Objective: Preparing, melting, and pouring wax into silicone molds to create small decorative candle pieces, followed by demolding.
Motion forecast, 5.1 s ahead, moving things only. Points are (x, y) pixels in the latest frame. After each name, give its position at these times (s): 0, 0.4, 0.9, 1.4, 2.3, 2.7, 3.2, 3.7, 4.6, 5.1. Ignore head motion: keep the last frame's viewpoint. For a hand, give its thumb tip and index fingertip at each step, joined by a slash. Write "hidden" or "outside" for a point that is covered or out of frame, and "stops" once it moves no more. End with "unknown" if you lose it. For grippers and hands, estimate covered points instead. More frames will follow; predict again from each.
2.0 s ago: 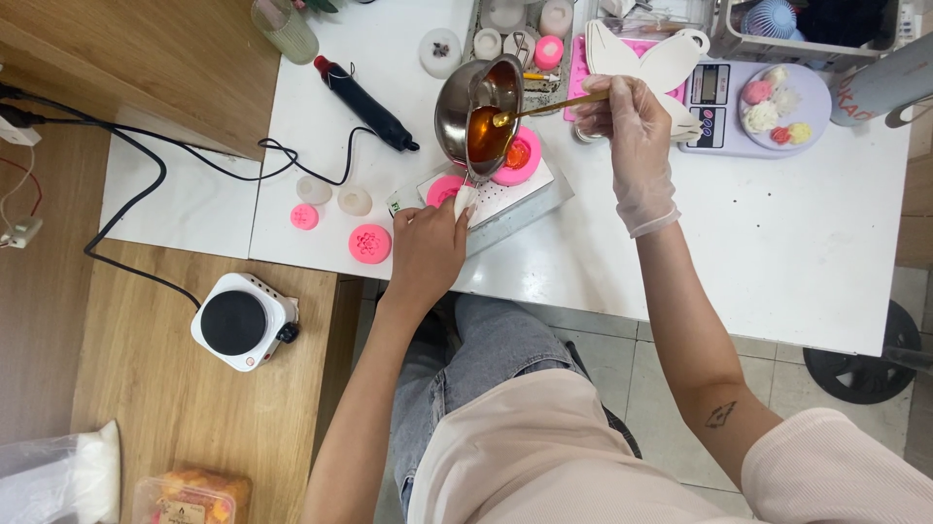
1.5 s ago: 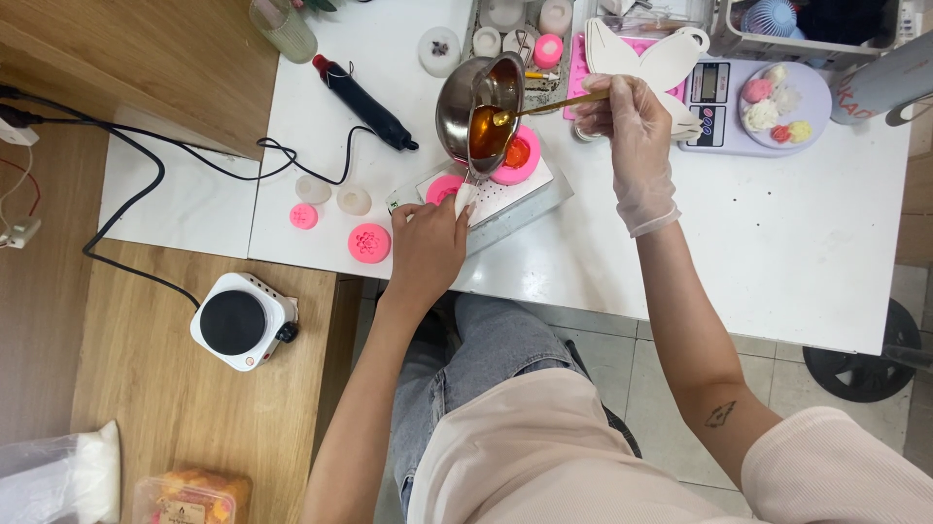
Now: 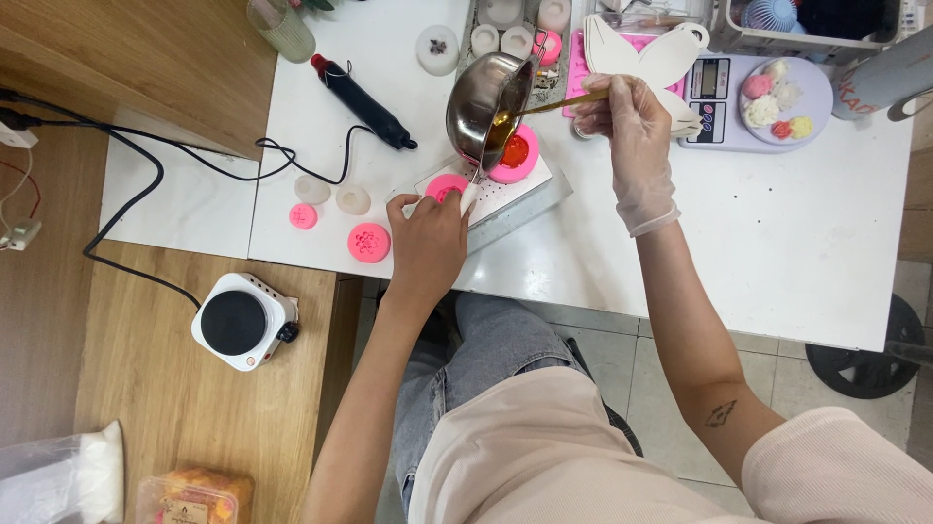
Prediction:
steel melting pot: (488, 109) (487, 110) (492, 106) (507, 94) stops
long gold spoon: (554, 105) (554, 104) (559, 100) (578, 75) (569, 80) (564, 96) (564, 97) (568, 83) (568, 95) (571, 102)
left hand: (463, 213)/(458, 200) (465, 212)/(459, 200) (463, 215)/(457, 198) (455, 203)/(459, 191) (443, 204)/(451, 195) stops
right hand: (619, 78)/(592, 88) (620, 79)/(592, 88) (627, 75)/(597, 85) (643, 67)/(617, 63) (615, 73)/(590, 71) (620, 74)/(593, 82) (622, 76)/(597, 84) (627, 73)/(597, 74) (627, 78)/(600, 82) (632, 84)/(605, 88)

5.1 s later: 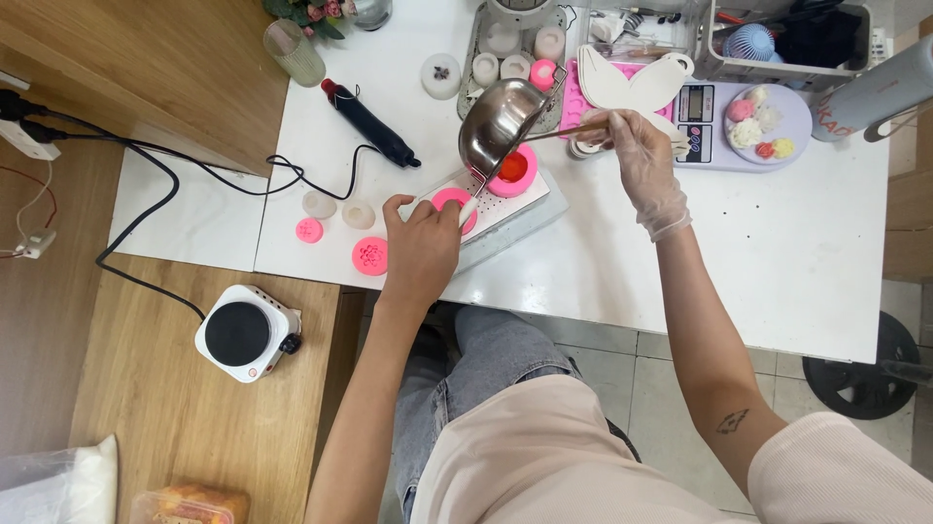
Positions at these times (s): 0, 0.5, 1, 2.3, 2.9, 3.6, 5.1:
steel melting pot: (500, 125) (487, 121) (478, 124) (223, 359) (211, 356) stops
long gold spoon: (561, 132) (575, 140) (571, 142) (251, 277) (222, 323) (212, 334) (212, 334)
white tissue: (468, 211) (462, 206) (460, 210) (268, 414) (263, 392) (227, 439) (283, 375)
left hand: (448, 221)/(453, 218) (458, 219)/(455, 207) (459, 223)/(455, 223) (273, 408)/(295, 410) (261, 386)/(287, 381) (221, 443)/(230, 419) (287, 367)/(274, 362)
right hand: (616, 116)/(592, 120) (633, 123)/(608, 129) (628, 124)/(602, 131) (249, 270)/(246, 276) (185, 321)/(195, 325) (161, 310)/(166, 294) (438, 270)/(415, 252)

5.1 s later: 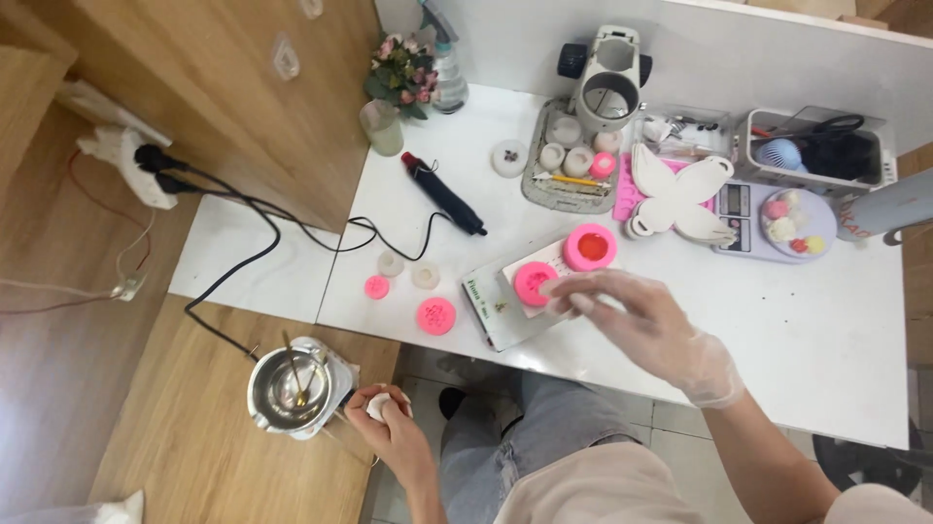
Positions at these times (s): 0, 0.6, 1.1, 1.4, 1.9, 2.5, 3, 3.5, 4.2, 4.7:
white tissue: (382, 406) (429, 306) (430, 313) hidden hidden hidden hidden (427, 304) (406, 328) (421, 332)
small pink silicone mold: (602, 164) (602, 164) (593, 161) (612, 153) (637, 208) (604, 229) (562, 225) (480, 260) (446, 299) (465, 282)
white wax flower: hidden (599, 145) (595, 153) (613, 146) (640, 202) (610, 223) (575, 214) (477, 250) (438, 291) (458, 278)
left hand: (385, 400)/(376, 392) (437, 302)/(431, 290) (430, 310)/(435, 299) (484, 332)/(481, 328) unknown
right hand: (581, 304)/(558, 289) (602, 158)/(620, 145) (581, 166)/(605, 147) (596, 155)/(623, 144) (618, 214)/(649, 195) (584, 240)/(615, 205) (548, 244)/(579, 186) (466, 284)/(472, 222) (445, 287)/(437, 277) (472, 265)/(463, 263)

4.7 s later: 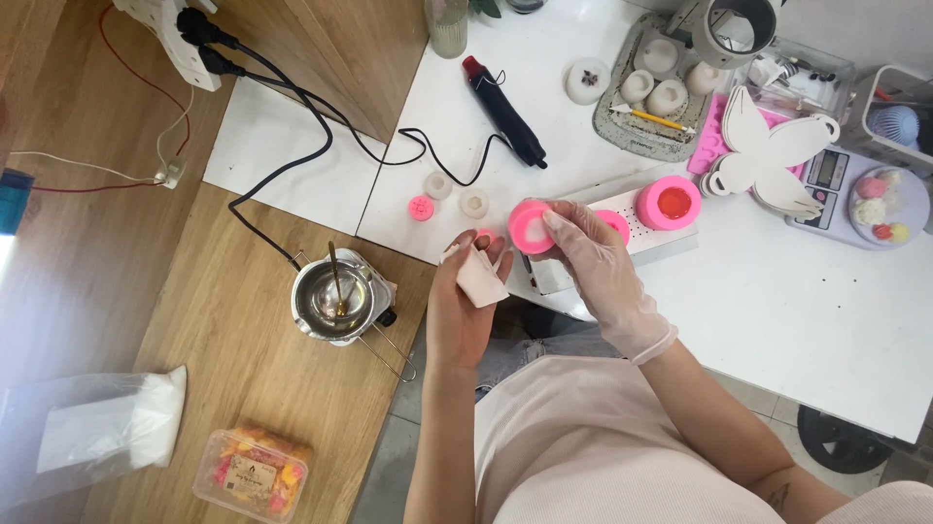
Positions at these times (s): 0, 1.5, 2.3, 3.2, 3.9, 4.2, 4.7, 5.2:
white tissue: (480, 277) (491, 273) (502, 261) (508, 255) (517, 253) (516, 254) (505, 237) (494, 239)
small pink silicone mold: (532, 227) (539, 256) (530, 257) (533, 245) (532, 249) (535, 246) (532, 247) (528, 247)
white wax flower: (535, 229) (543, 256) (530, 257) hidden (535, 249) (538, 246) (533, 248) (530, 245)
left hand: (461, 246)/(473, 230) (437, 245)/(459, 190) (476, 252)/(488, 249) (491, 250)/(517, 240) (496, 242)/(523, 260) (502, 239)/(520, 246) (508, 242)/(525, 230) (500, 243)/(522, 242)
right hand: (554, 217)/(537, 208) (559, 230)/(539, 230) (545, 240)/(533, 245) (536, 242)/(534, 230) (547, 233)/(546, 249) (549, 229)/(552, 243) (547, 229)/(546, 238) (555, 225)/(533, 246)

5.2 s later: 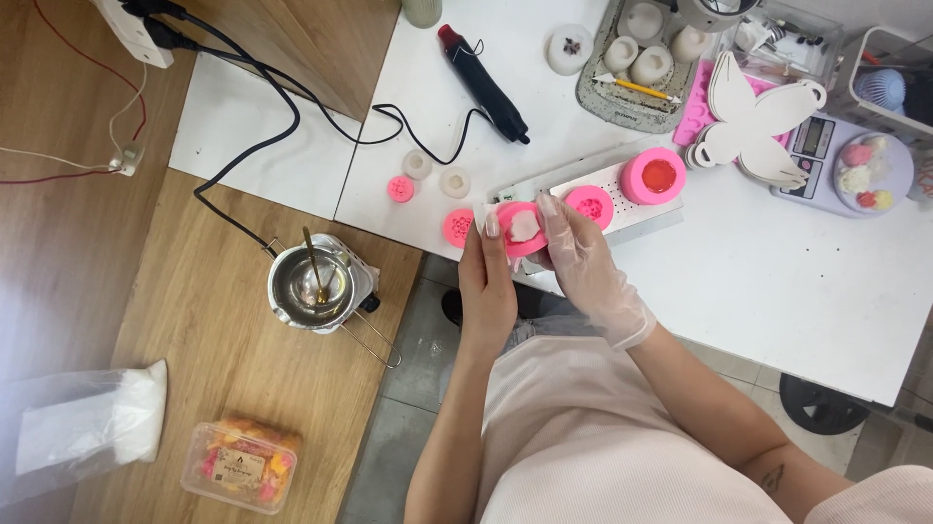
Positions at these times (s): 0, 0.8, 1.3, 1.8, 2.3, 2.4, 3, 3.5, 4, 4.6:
white tissue: (485, 220) (453, 224) (434, 244) (431, 262) (406, 291) (401, 294) (396, 288) (417, 269) (416, 265) (413, 272)
small pink silicone mold: (520, 229) (484, 254) (472, 286) (464, 308) (444, 331) (439, 333) (419, 347) (434, 327) (434, 321) (441, 305)
white wax flower: (523, 226) (482, 253) (471, 289) (459, 314) (441, 341) (437, 341) (415, 334) (420, 326) (418, 320) (452, 266)
left hand: (492, 224)/(514, 223) (445, 235)/(474, 226) (424, 258)/(464, 258) (417, 276)/(461, 287) (394, 304)/(439, 305) (387, 305)/(435, 305) (398, 304)/(428, 281) (410, 281)/(449, 283) (409, 278)/(442, 274) (396, 289)/(434, 280)
right hand: (550, 205)/(526, 227) (508, 244)/(491, 258) (494, 285)/(478, 277) (484, 319)/(478, 307) (462, 353)/(455, 324) (460, 352)/(458, 325) (429, 352)/(356, 346) (451, 327)/(397, 328) (447, 336)/(394, 332) (459, 275)/(447, 248)

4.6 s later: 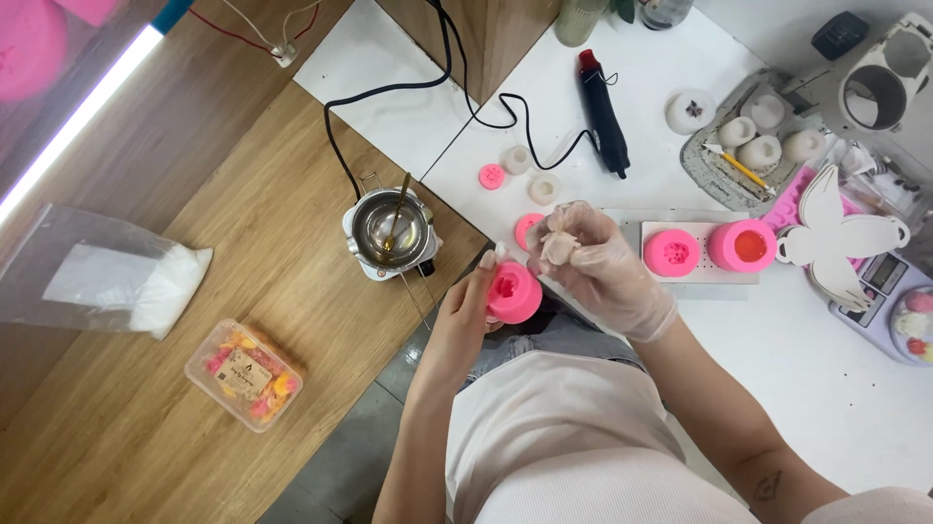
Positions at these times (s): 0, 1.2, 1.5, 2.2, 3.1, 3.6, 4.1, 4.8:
white tissue: (496, 255) (322, 302) (297, 318) (299, 324) (419, 276) (513, 265) (597, 256) (646, 230)
small pink silicone mold: (512, 293) (349, 309) (325, 322) (309, 304) (435, 259) (533, 255) (621, 255) (661, 216)
white wax flower: (558, 249) (436, 237) (403, 248) (398, 234) (529, 224) (732, 234) (790, 251) (841, 269)
left hand: (480, 263)/(508, 270) (320, 310)/(353, 313) (299, 326)/(328, 319) (294, 316)/(310, 298) (423, 265)/(433, 253) (524, 254)/(523, 247) (615, 253)/(613, 246) (659, 208)/(654, 225)
right hand: (564, 257)/(557, 232) (437, 252)/(432, 225) (402, 261)/(399, 236) (395, 247)/(396, 228) (522, 234)/(531, 211) (715, 248)/(730, 215) (777, 266)/(799, 236) (819, 275)/(860, 250)

